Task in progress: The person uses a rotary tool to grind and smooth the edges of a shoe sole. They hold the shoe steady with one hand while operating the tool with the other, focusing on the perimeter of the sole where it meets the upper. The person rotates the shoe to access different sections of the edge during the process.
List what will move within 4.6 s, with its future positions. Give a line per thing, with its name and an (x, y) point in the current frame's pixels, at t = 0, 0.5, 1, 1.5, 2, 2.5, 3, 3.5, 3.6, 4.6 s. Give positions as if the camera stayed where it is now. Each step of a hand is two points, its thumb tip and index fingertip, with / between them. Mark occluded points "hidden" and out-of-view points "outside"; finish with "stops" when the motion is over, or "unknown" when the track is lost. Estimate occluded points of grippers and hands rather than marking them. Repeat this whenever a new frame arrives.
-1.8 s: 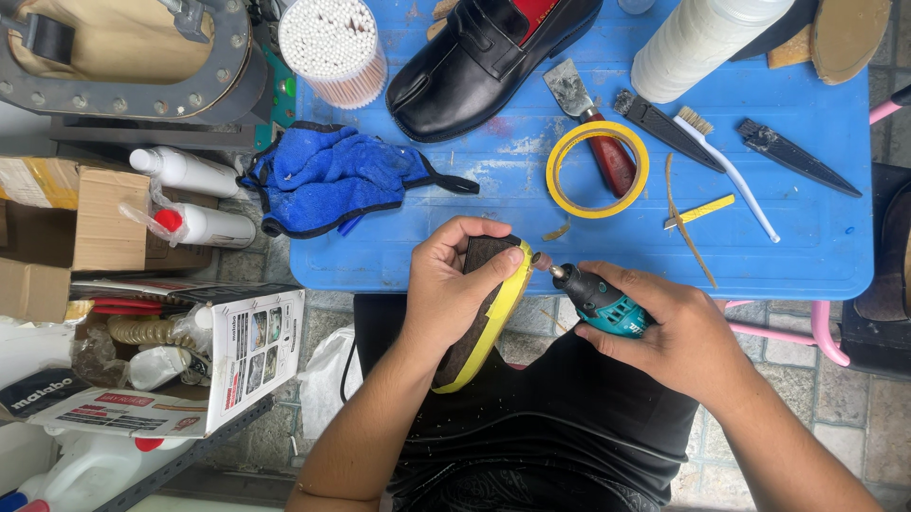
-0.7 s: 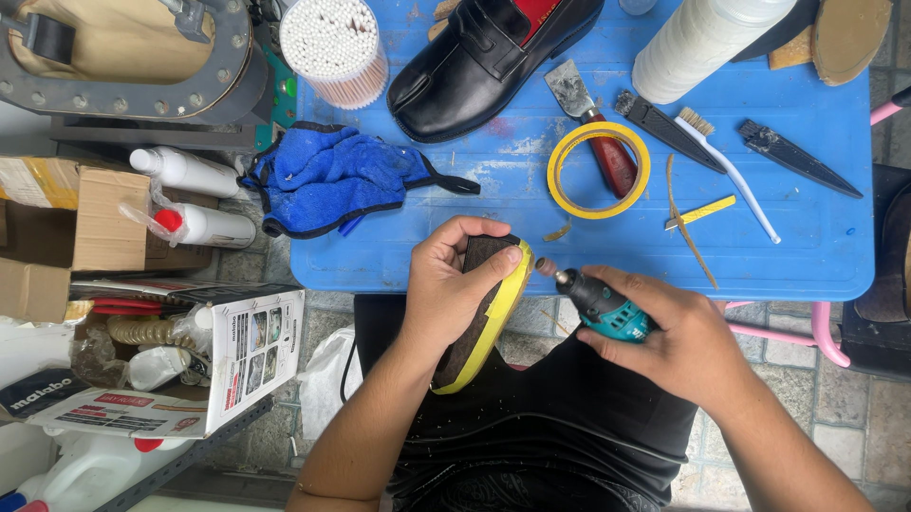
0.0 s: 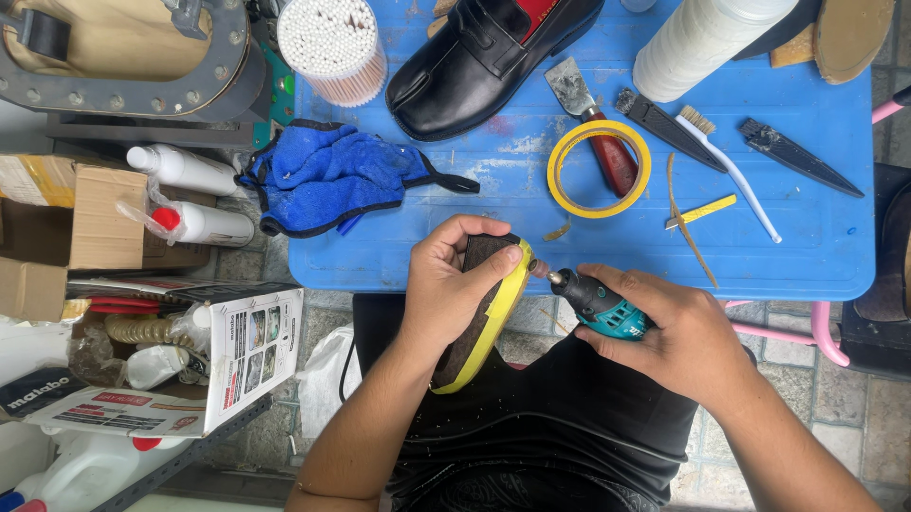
brown flat shoe with yellow-taped edge: (480, 316) (481, 316) (480, 316) (478, 317) (479, 317) (478, 317) (478, 317) (479, 316) (480, 318) (466, 289)
teal and black rotary tool: (606, 309) (603, 312) (615, 300) (611, 299) (607, 304) (605, 307) (599, 316) (607, 305) (616, 302) (655, 297)
left hand: (514, 252)/(507, 231) (515, 251)/(508, 230) (515, 252)/(508, 229) (515, 251)/(508, 230) (514, 252)/(507, 231) (514, 252)/(507, 231) (512, 252)/(505, 231) (514, 248)/(508, 227) (515, 248)/(510, 224) (536, 202)/(542, 185)
right hand: (583, 340)/(587, 267) (577, 344)/(581, 271) (590, 333)/(597, 259) (588, 332)/(589, 260) (584, 337)/(586, 265) (581, 340)/(585, 269) (580, 345)/(584, 277) (581, 334)/(592, 262) (587, 332)/(599, 259) (624, 322)/(639, 254)

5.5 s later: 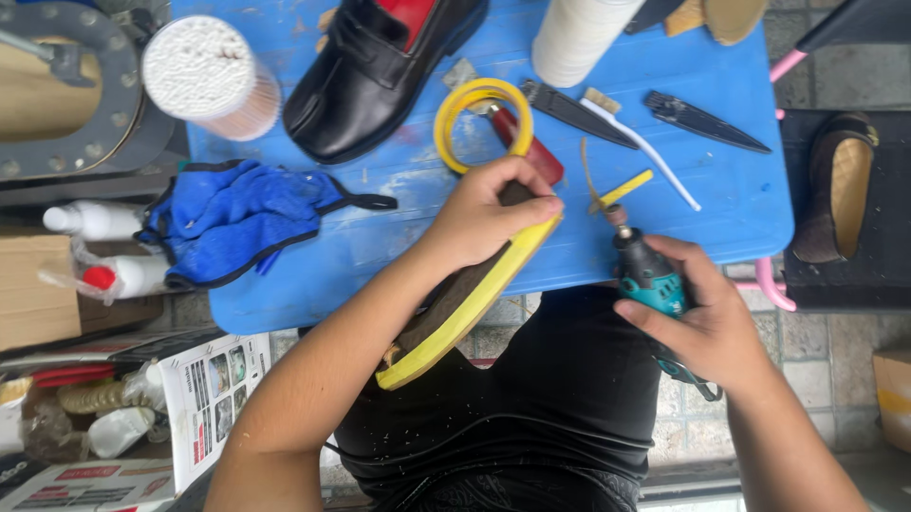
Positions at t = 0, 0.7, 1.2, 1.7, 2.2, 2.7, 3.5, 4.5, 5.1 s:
teal and black rotary tool: (653, 287) (639, 289) (634, 288) (633, 287) (625, 294) (627, 287) (624, 285) (635, 281) (634, 281)
red-handled skiving knife: (505, 124) (531, 127) stops
right hand: (622, 312)/(641, 244) (604, 315)/(622, 241) (601, 321)/(617, 246) (599, 320)/(617, 244) (592, 323)/(610, 247) (592, 319)/(613, 243) (588, 315)/(611, 240) (600, 311)/(619, 235) (601, 313)/(618, 237)

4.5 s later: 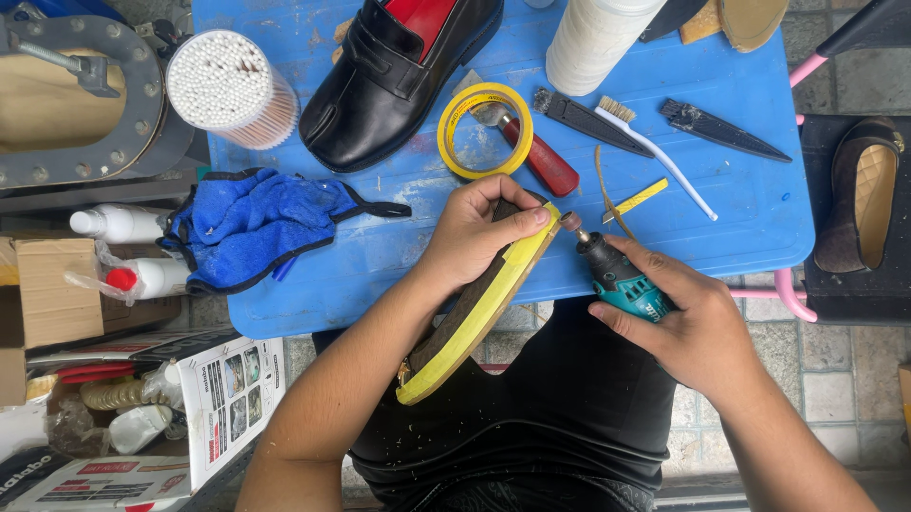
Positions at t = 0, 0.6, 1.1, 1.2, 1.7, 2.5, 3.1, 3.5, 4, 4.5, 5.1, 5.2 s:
teal and black rotary tool: (628, 286) (626, 286) (622, 291) (621, 288) (616, 296) (615, 296) (613, 299) (615, 291) (624, 284) (618, 291) stops
right hand: (593, 317)/(610, 240) (594, 319)/(610, 242) (588, 323)/(604, 246) (589, 322)/(605, 245) (584, 326)/(599, 249) (584, 329)/(598, 254) (581, 329)/(595, 253) (582, 323)/(597, 248) (592, 314)/(611, 237) (584, 321)/(601, 246) stops

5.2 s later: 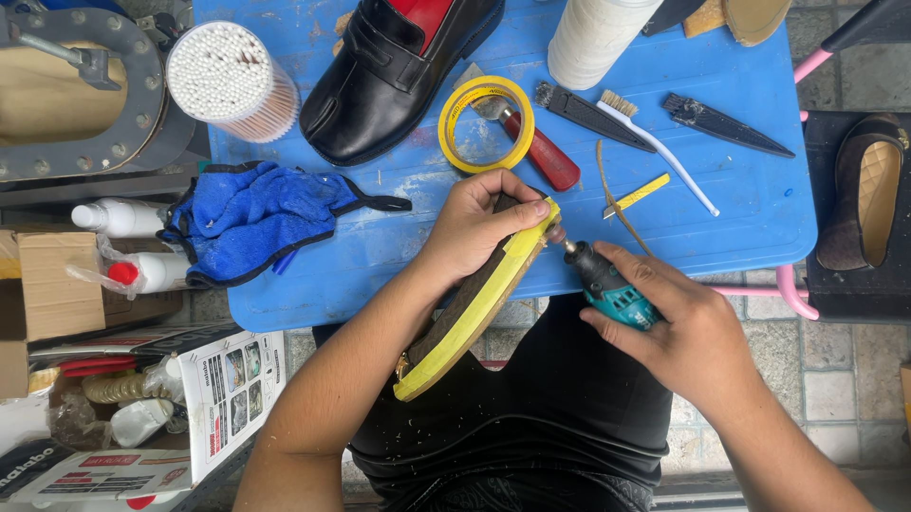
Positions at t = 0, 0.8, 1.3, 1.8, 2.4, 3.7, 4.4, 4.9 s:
left hand: (544, 207)/(537, 206) (544, 208)/(537, 206) (546, 228)/(539, 205) (537, 238)/(545, 197) (534, 228)/(546, 206) stops
right hand: (582, 324)/(598, 249) (585, 321)/(603, 243) (599, 315)/(621, 236) (597, 322)/(619, 247) (583, 321)/(600, 243) (578, 326)/(593, 251) (575, 328)/(592, 254) (587, 317)/(610, 241)

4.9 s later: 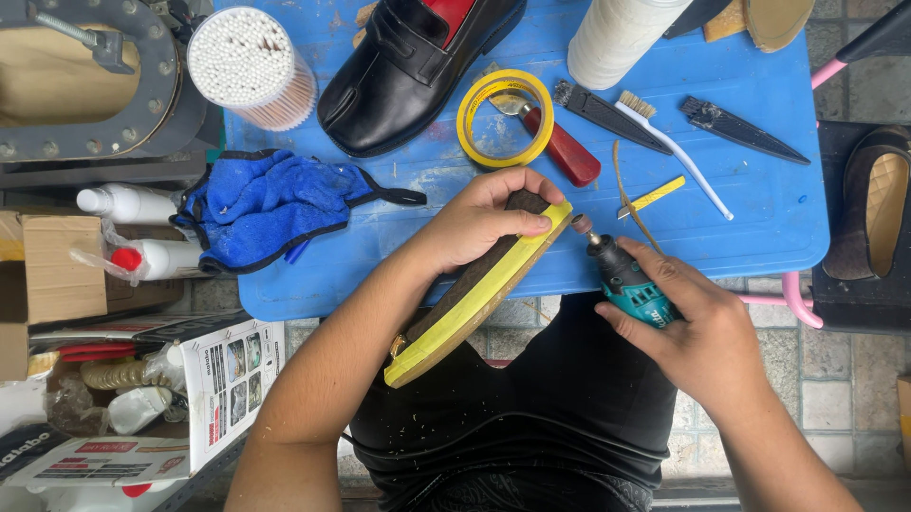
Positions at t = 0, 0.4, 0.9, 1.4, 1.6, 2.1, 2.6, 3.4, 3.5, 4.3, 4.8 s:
brown flat shoe with yellow-taped edge: (475, 290) (473, 289) (474, 289) (474, 290) (474, 289) (473, 289) (473, 288) (474, 288) (474, 288) (424, 266) (404, 266)
teal and black rotary tool: (633, 290) (622, 294) (621, 293) (618, 298) (623, 294) (623, 288) (619, 291) (605, 307) (608, 303) (657, 289) (645, 277)
yellow tape roll: (505, 119) (505, 119) (505, 119) (505, 119) (505, 119) (505, 119) (505, 119) (505, 119) (505, 119) (485, 118) (475, 117)
left hand: (550, 222)/(561, 203) (546, 222)/(558, 202) (547, 222)/(558, 201) (546, 221)/(558, 202) (546, 220)/(557, 201) (544, 221)/(557, 200) (544, 220)/(559, 200) (544, 218)/(556, 203) (544, 218)/(555, 202) (408, 249)/(422, 182) (367, 229)/(390, 176)
right hand: (597, 316)/(623, 240) (587, 321)/(607, 247) (588, 322)/(609, 247) (586, 324)/(607, 252) (589, 321)/(612, 246) (587, 314)/(614, 242) (583, 319)/(609, 244) (576, 329)/(595, 257) (578, 328)/(597, 257) (630, 310)/(657, 235) (628, 296)/(643, 221)

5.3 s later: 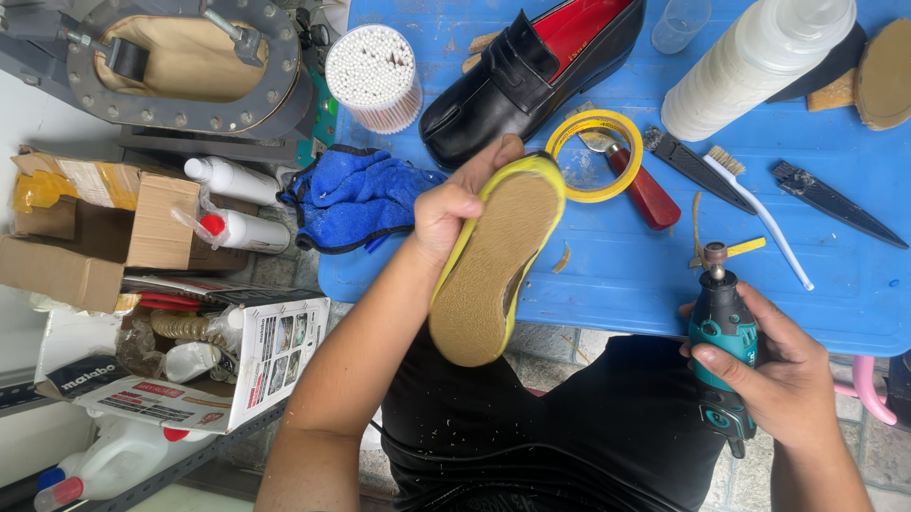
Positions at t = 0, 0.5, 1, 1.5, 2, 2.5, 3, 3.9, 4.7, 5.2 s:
brown flat shoe with yellow-taped edge: (494, 262) (535, 297) (556, 296) stops
teal and black rotary tool: (723, 341) (726, 340) (711, 335) (709, 333) (693, 335) (681, 342) (690, 337) stops
red-handled skiving knife: (623, 165) (623, 165) (641, 173) stops
left hand: (478, 205)/(508, 165) (603, 261)/(616, 217) (620, 263)/(636, 228) (618, 260)/(631, 226) (617, 257)/(632, 226) stops
right hand: (702, 354)/(728, 280) (690, 359)/(730, 303) (674, 364)/(707, 300) (673, 360)/(699, 290) (656, 360)/(685, 291) (647, 367)/(675, 297) (649, 362)/(684, 292) stops

